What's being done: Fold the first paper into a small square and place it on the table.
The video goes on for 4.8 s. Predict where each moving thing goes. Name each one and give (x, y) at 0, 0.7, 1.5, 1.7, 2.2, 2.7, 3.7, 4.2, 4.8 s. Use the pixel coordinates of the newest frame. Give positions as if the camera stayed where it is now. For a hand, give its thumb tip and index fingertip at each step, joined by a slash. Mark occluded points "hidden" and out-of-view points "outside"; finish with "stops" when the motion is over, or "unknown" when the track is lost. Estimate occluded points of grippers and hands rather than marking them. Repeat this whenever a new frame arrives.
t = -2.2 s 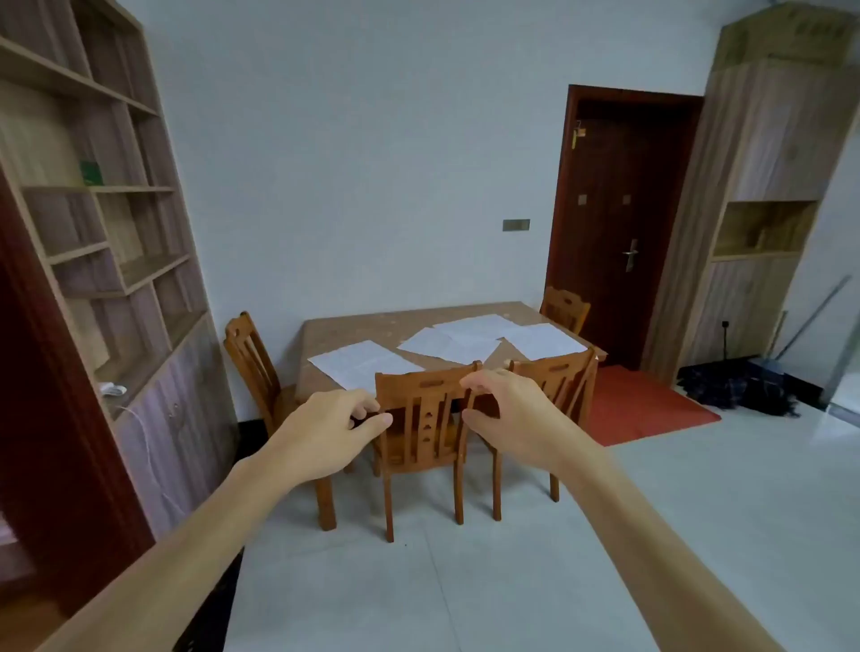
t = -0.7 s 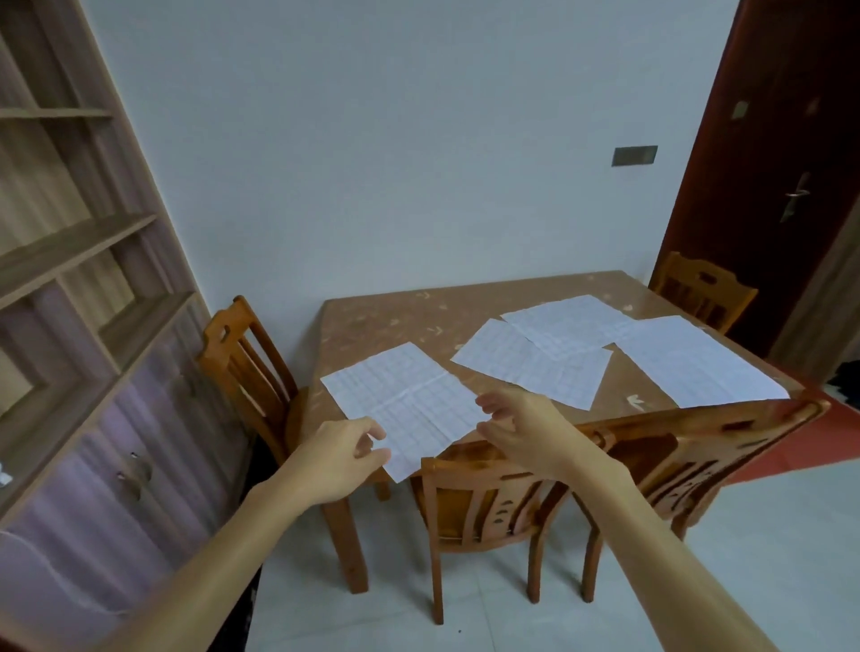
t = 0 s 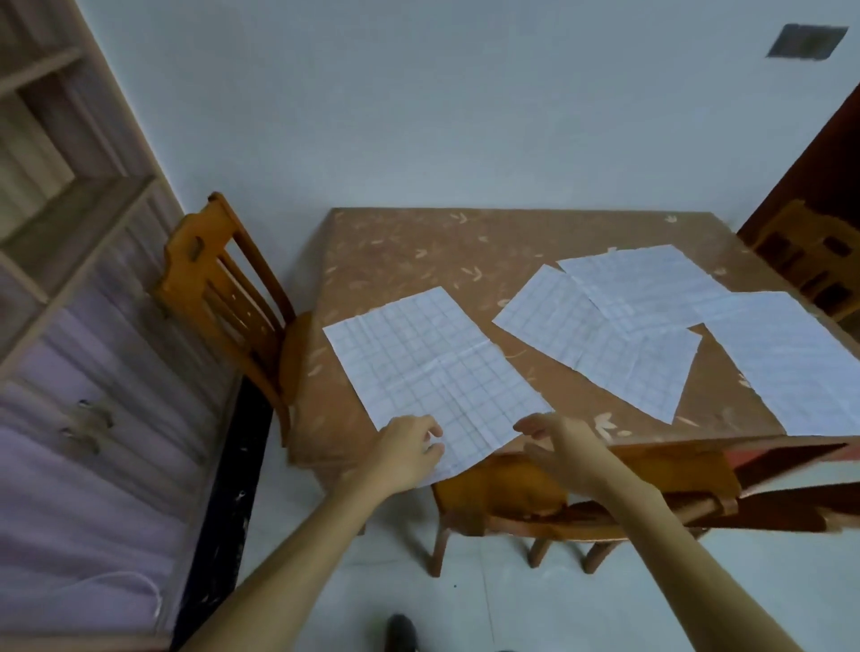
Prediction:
white grid-patterned paper sheet: (433, 379) (433, 379) (431, 367) (430, 357) (456, 345) (451, 265) (450, 170) (417, 166) (427, 206)
left hand: (440, 440)/(439, 429) (438, 490)/(443, 469) (473, 439)/(474, 434) (459, 394)/(461, 393) (432, 304)/(429, 309) (395, 136)/(396, 142) outside outside (319, 16)/(303, 86)
right hand: (525, 442)/(512, 426) (509, 454)/(480, 426) (492, 415)/(488, 413) (488, 390)/(484, 376) (526, 312)/(528, 307) (546, 151)/(554, 157) outside (574, 14)/(563, 6) (539, 83)/(556, 51)

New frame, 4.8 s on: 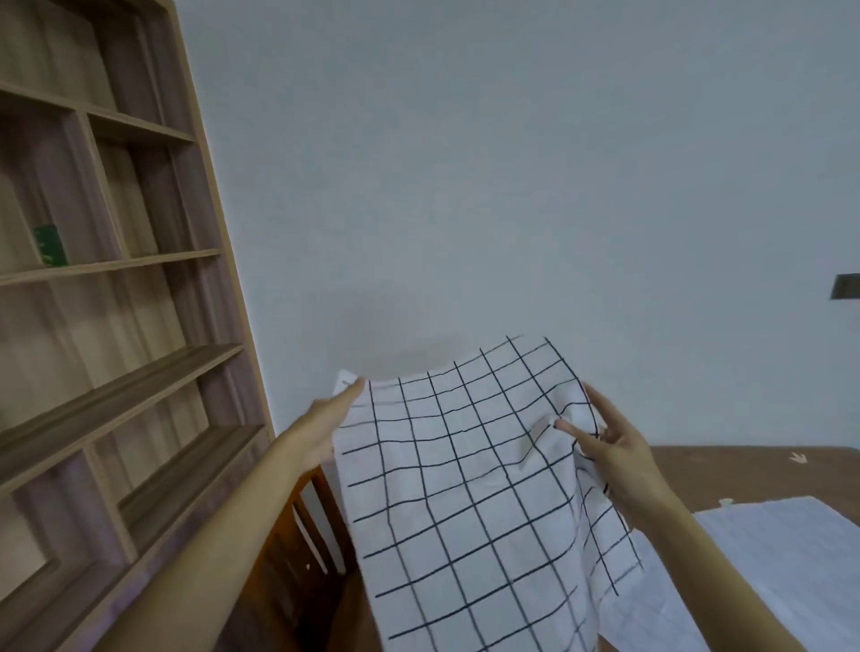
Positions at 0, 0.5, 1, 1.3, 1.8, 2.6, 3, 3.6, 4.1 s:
white grid-patterned paper sheet: (477, 491) (560, 533) (540, 504) (530, 486) (599, 508) (565, 476) (574, 474) (591, 516) (568, 504)
left hand: (373, 372)/(364, 404) (453, 480)/(449, 462) (434, 436)/(432, 426) (426, 428)/(425, 421) (566, 431)/(553, 435) (499, 390)/(482, 426) (488, 381)/(500, 413) (500, 448)/(499, 427) (478, 434)/(484, 417)
right hand: (555, 426)/(573, 383) (629, 410)/(622, 394) (640, 454)/(635, 421) (628, 434)/(634, 428) (543, 407)/(563, 404) (650, 395)/(696, 430) (651, 427)/(652, 443) (628, 433)/(620, 432) (625, 453)/(634, 400)

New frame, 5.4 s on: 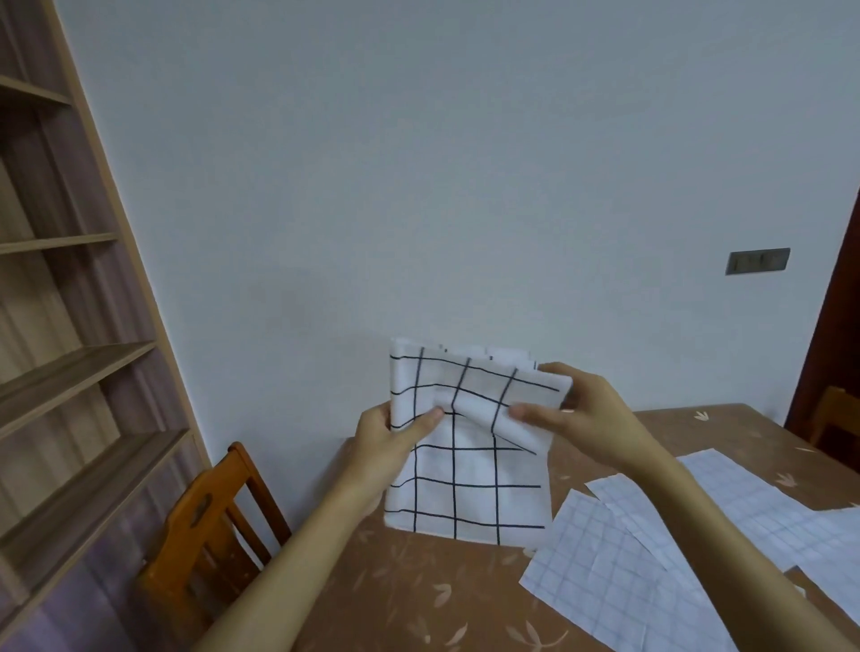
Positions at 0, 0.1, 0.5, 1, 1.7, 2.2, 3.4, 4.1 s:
white grid-patterned paper sheet: (470, 446) (468, 443) (484, 451) (472, 440) (477, 402) (465, 414) (501, 458) (498, 522)
left hand: (442, 409)/(439, 405) (434, 407)/(435, 402) (451, 417)/(446, 414) (438, 407)/(445, 403) (418, 449)/(432, 416) (411, 417)/(427, 414) (435, 418)/(444, 431) (465, 556)/(459, 543)
right hand: (514, 410)/(518, 383) (517, 414)/(514, 392) (536, 374)/(516, 406) (508, 418)/(496, 425) (508, 402)/(508, 392) (499, 409)/(497, 402) (576, 402)/(544, 415) (526, 485)/(527, 483)

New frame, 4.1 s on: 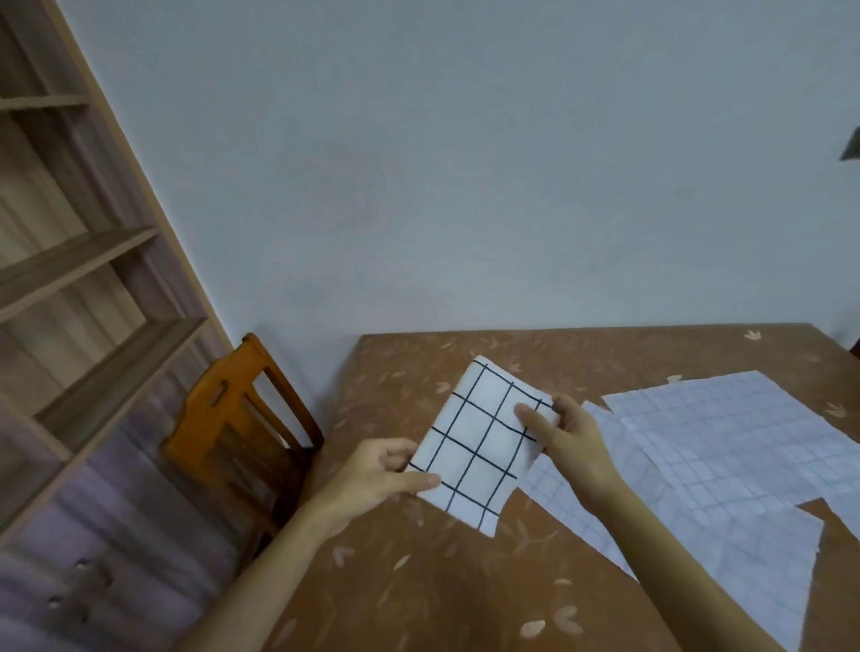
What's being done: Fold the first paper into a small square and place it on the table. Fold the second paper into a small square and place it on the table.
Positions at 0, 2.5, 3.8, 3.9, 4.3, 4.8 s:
white grid-patterned paper sheet: (481, 444) (385, 448) stops
white grid-patterned paper sheet: (685, 540) (685, 540) (685, 540) (685, 540) (634, 521) (630, 511)
left hand: (440, 474)/(438, 459) (375, 480)/(382, 447) (540, 512)/(546, 501) (571, 524)/(579, 510) (667, 587)/(672, 560) (682, 614)/(679, 557)
right hand: (520, 407)/(523, 403) (375, 475)/(385, 460) (630, 566)/(628, 546) (661, 584)/(667, 564) (737, 643)/(778, 644) (724, 593)/(754, 566)

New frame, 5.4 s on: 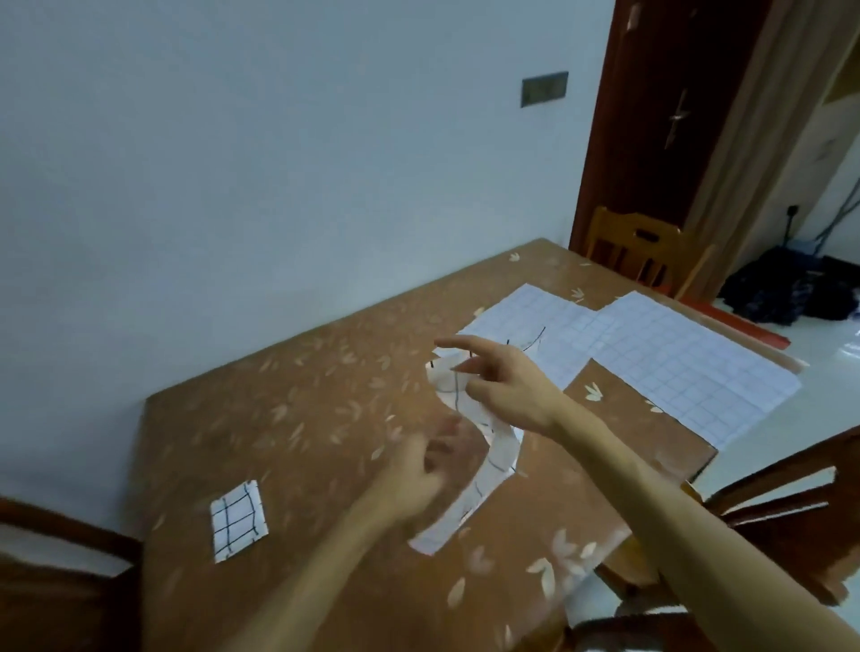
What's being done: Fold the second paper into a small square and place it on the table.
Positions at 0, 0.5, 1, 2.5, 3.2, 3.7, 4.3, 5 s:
white grid-patterned paper sheet: (486, 444) (473, 460) (478, 383) (386, 343) (350, 333) (335, 334) (381, 400) (346, 349)
right hand: (479, 381)/(437, 346) (464, 270)/(368, 247) (525, 150)/(562, 73) (477, 238)/(455, 217) (489, 237)/(469, 191) (492, 214)/(460, 221) (282, 296)/(246, 297) (391, 361)/(407, 309)

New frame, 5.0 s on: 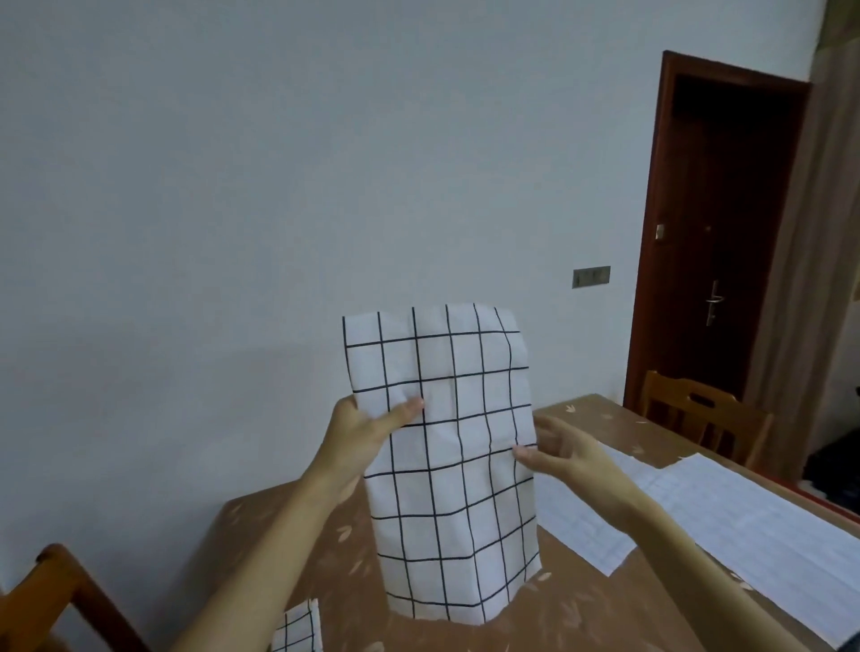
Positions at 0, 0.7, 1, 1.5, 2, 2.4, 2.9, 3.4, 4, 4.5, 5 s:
white grid-patterned paper sheet: (447, 460) (463, 479) (469, 492) (445, 474) (430, 470) (445, 492) (444, 465) (454, 484) (445, 471) (449, 477) (450, 527)
left hand: (420, 403)/(414, 391) (400, 499)/(370, 458) (385, 460)/(367, 420) (369, 448)/(362, 420) (350, 428)/(342, 421) (429, 474)/(424, 449) (407, 436)/(408, 430) (425, 450)/(415, 454) (392, 427)/(384, 464) (380, 475)/(388, 461) (395, 526)/(400, 468)
right hand: (512, 452)/(515, 422) (501, 424)/(499, 418) (499, 415)/(497, 410) (500, 415)/(518, 392) (500, 420)/(505, 412) (455, 415)/(458, 416) (499, 425)/(512, 386) (482, 429)/(469, 433) (478, 463)/(466, 457) (500, 454)/(478, 454) (475, 469)/(466, 437)

